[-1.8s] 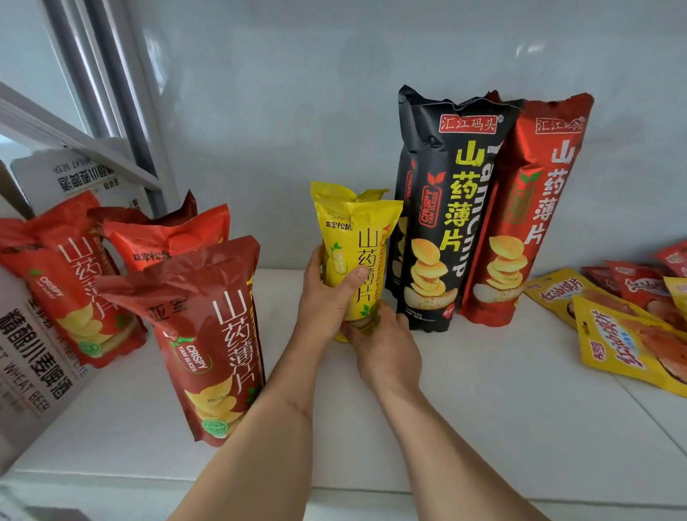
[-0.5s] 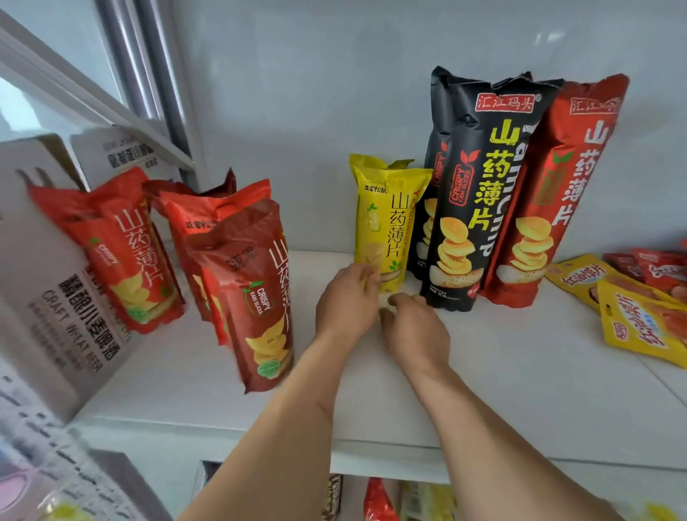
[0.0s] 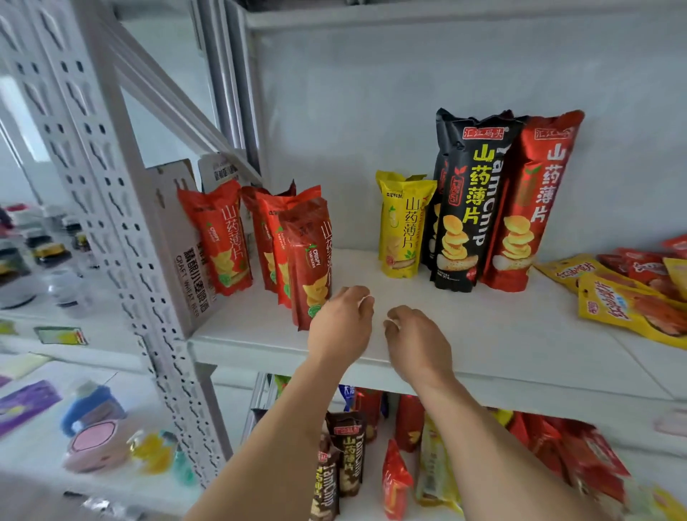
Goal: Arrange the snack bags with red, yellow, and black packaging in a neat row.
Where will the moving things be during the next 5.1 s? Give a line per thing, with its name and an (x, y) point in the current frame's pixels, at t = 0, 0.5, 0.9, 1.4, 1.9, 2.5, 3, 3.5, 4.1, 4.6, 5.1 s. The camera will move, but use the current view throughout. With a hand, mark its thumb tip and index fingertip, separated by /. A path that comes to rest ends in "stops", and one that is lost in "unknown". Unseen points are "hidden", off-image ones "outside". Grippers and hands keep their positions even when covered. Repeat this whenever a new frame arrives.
dark red yam chip bag: (309, 265) (309, 265) (305, 266) (306, 266) (333, 268) (399, 265) (405, 271) (402, 270) (366, 266) (352, 254) (352, 240)
dark red yam chip bag: (263, 236) (263, 236) (263, 236) (274, 240) (289, 173) (371, 182) (365, 248) (352, 245) (343, 238) (334, 223) (337, 197)
left hand: (367, 294)/(366, 288) (275, 269)/(281, 271) (240, 215)/(231, 212) (255, 187)/(265, 190) (265, 126)/(276, 127) (344, 114)/(354, 113) (354, 197)/(351, 193) (358, 248)/(349, 237) (345, 246)/(343, 239) (334, 244)/(328, 229) (360, 247)/(339, 217)
right hand: (390, 316)/(391, 307) (310, 296)/(348, 266) (276, 289)/(335, 259) (281, 295)/(319, 262) (304, 298)/(349, 265) (367, 297)/(418, 265) (374, 305)/(420, 275) (368, 309)/(415, 275) (345, 312)/(382, 277) (332, 296)/(365, 276) (333, 279)/(363, 268)

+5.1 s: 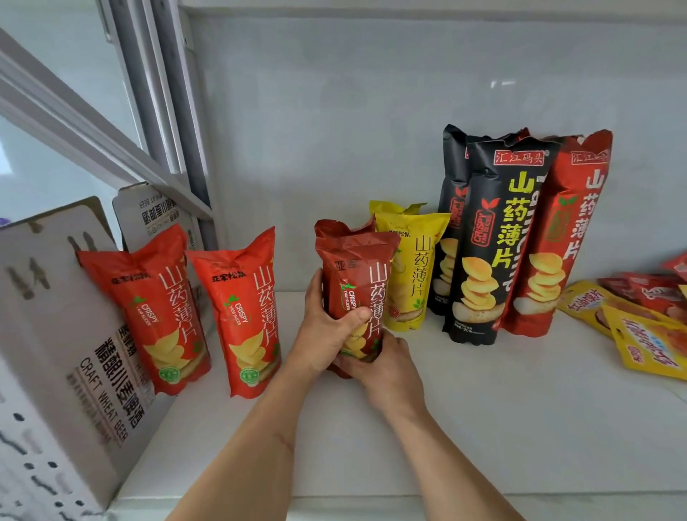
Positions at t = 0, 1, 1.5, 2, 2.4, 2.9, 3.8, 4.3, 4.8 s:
dark red yam chip bag: (359, 301) (354, 267) stops
dark red yam chip bag: (331, 242) (326, 226) stops
bright red yam chip bag: (245, 315) (245, 315) (245, 315) (245, 315) (245, 315) (211, 315) (273, 323) (277, 321) (283, 295)
bright red yam chip bag: (159, 312) (159, 312) (159, 312) (159, 312) (159, 312) (159, 305) (248, 288) (248, 273) (253, 254)
left hand: (374, 313)/(330, 265) (362, 279)/(338, 261) (364, 294)/(339, 277) (314, 372)/(310, 367) (261, 366)/(254, 374) (187, 332)/(132, 319) (255, 310)/(247, 296) (291, 333)/(246, 269) (296, 303)/(258, 260)
right hand: (332, 354)/(366, 328) (346, 314)/(367, 303) (356, 324)/(370, 314) (352, 358)/(354, 350) (292, 359)/(302, 334) (214, 368)/(250, 314) (263, 370)/(300, 322) (266, 384)/(302, 329) (267, 363)/(304, 323)

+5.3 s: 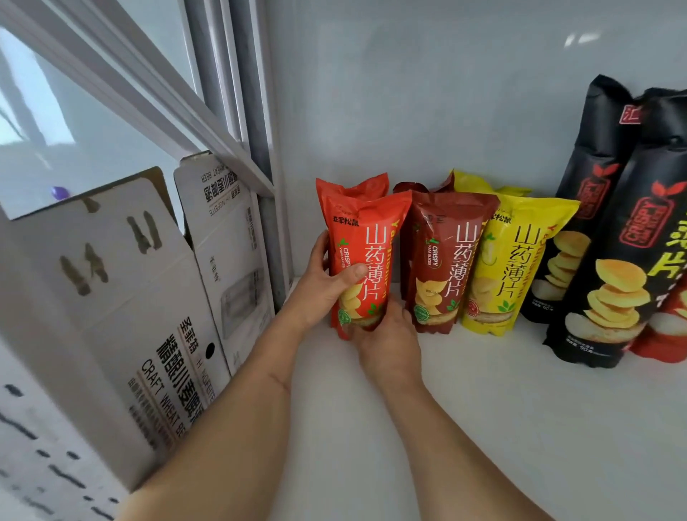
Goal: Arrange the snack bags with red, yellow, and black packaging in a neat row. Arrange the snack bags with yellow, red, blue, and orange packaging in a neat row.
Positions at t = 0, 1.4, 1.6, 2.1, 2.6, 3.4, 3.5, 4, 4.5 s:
bright red yam chip bag: (363, 263) (387, 277) stops
left hand: (375, 269)/(339, 231) (375, 313)/(337, 293) (441, 350)/(410, 334) outside outside outside outside outside outside
right hand: (344, 323)/(382, 293) (463, 387)/(462, 375) (548, 426)/(536, 407) outside outside outside outside outside outside

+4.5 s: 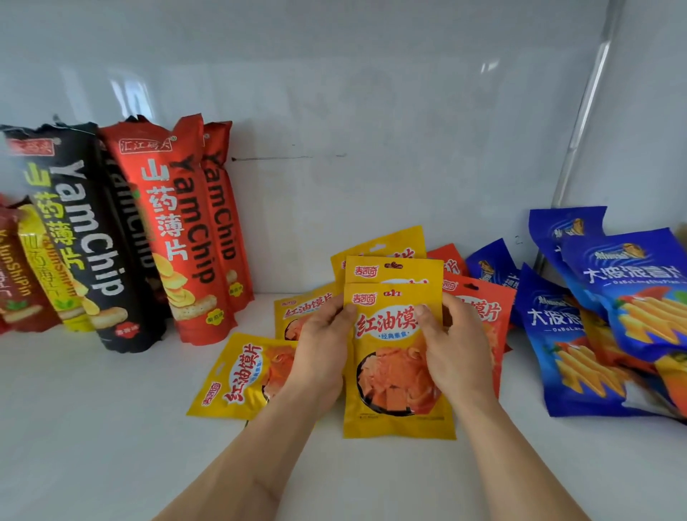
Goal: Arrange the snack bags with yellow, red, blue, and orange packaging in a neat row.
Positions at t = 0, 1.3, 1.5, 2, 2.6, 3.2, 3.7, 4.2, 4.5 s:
bunch of yellow snack packets: (395, 349) (241, 321) (247, 320) (270, 315) (263, 295) (262, 283) (267, 288) stops
yellow snack packet: (247, 378) (247, 378) (277, 397) (339, 344) (289, 344) (270, 356) (279, 361) (281, 358) (284, 354)
yellow snack packet: (303, 313) (303, 313) (303, 313) (303, 313) (303, 313) (303, 313) (350, 314) (368, 323) (387, 284)
left hand: (354, 308)/(368, 300) (206, 294)/(216, 286) (212, 295)/(223, 288) (234, 287)/(245, 280) (243, 284)/(249, 278) (254, 295)/(251, 281) (261, 300)/(257, 287) stops
right hand: (420, 300)/(424, 293) (308, 308)/(305, 304) (287, 360)/(294, 344) (365, 323)/(376, 331) (325, 329)/(342, 346) (332, 305)/(331, 325) (339, 313)/(378, 313) (351, 320)/(397, 301) (372, 287)/(406, 267)

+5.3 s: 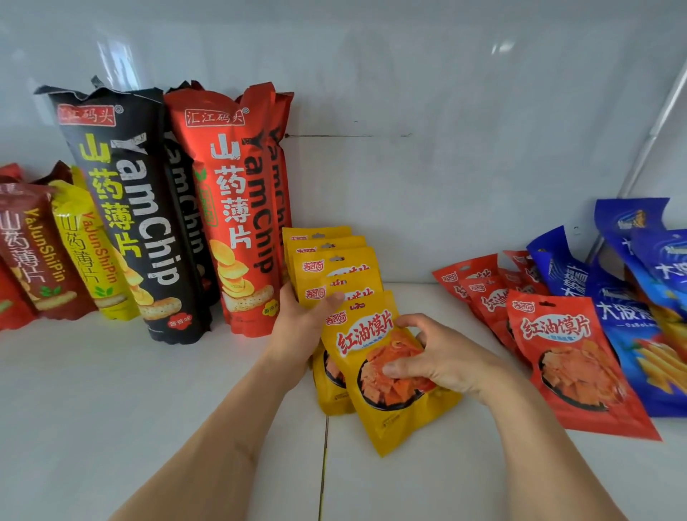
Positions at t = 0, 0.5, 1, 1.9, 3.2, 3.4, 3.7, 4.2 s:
bunch of yellow snack packets: (331, 266) (334, 260) (326, 276) (329, 277) (349, 276) stops
yellow snack packet: (338, 301) (331, 284) (322, 294) (326, 289) (331, 287) stops
yellow snack packet: (386, 371) (352, 362) (340, 363) (335, 356) (339, 360) stops
red snack packet: (573, 362) (573, 362) (573, 362) (573, 362) (559, 362) (556, 354) (550, 349) (530, 340)
red snack packet: (524, 269) (524, 269) (524, 269) (524, 269) (524, 269) (524, 269) (524, 269) (540, 269)
left hand: (344, 291)/(315, 281) (331, 291)/(332, 280) (321, 303)/(324, 298) (320, 308)/(301, 301) (481, 332)/(483, 322) (473, 319)/(473, 316) (468, 314)/(468, 313) (459, 305)/(443, 297)
right hand: (381, 377)/(386, 322) (348, 313)/(372, 303) (341, 320)/(371, 317) (325, 334)/(364, 313) (557, 304)/(541, 301) (567, 298)/(556, 315) (552, 290)/(546, 296) (543, 282)/(546, 277)

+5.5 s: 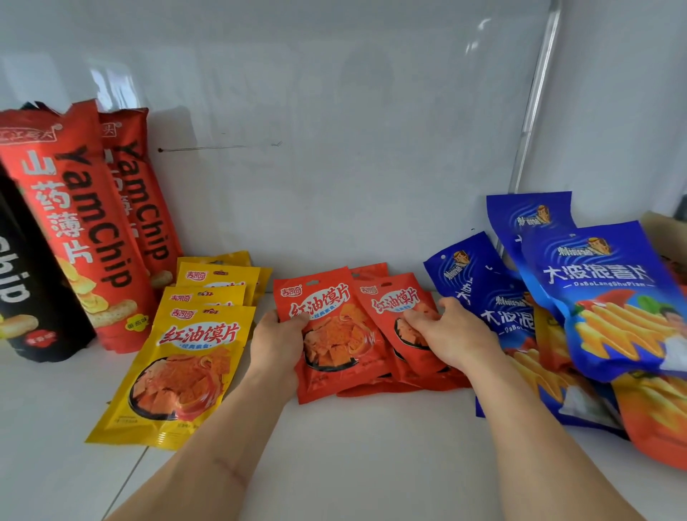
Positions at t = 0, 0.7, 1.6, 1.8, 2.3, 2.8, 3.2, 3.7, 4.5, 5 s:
red snack packet: (334, 334) (327, 276) (287, 264) (286, 266) (283, 261) (282, 261) (292, 255) (286, 253) (285, 262) (281, 254)
red snack packet: (406, 322) (377, 337) (325, 318) (323, 319) (322, 317) (320, 318) (312, 282) (306, 272) (301, 279) (297, 273)
red snack packet: (440, 376) (440, 376) (419, 343) (417, 344) (412, 338) (411, 315) (359, 329) (342, 341) (337, 339) (326, 341)
red snack packet: hidden hidden (358, 370) (358, 370) (358, 370) (358, 370) (358, 370) (358, 370) (387, 334) (405, 327)
left hand: (306, 309)/(305, 306) (328, 282)/(338, 285) (302, 292)/(297, 279) (300, 292)/(296, 280) (298, 290)/(294, 278) (297, 292)/(292, 279) (289, 274)/(296, 273) (307, 297)/(309, 276) (301, 296)/(302, 281) (295, 288)/(293, 274)
right hand: (404, 307)/(440, 299) (380, 299)/(410, 298) (394, 330)/(424, 318) (396, 332)/(446, 312) (397, 330)/(438, 314) (417, 305)/(427, 305) (362, 314)/(374, 311) (375, 291)/(386, 294) (400, 312)/(392, 316) (415, 304)/(417, 302)

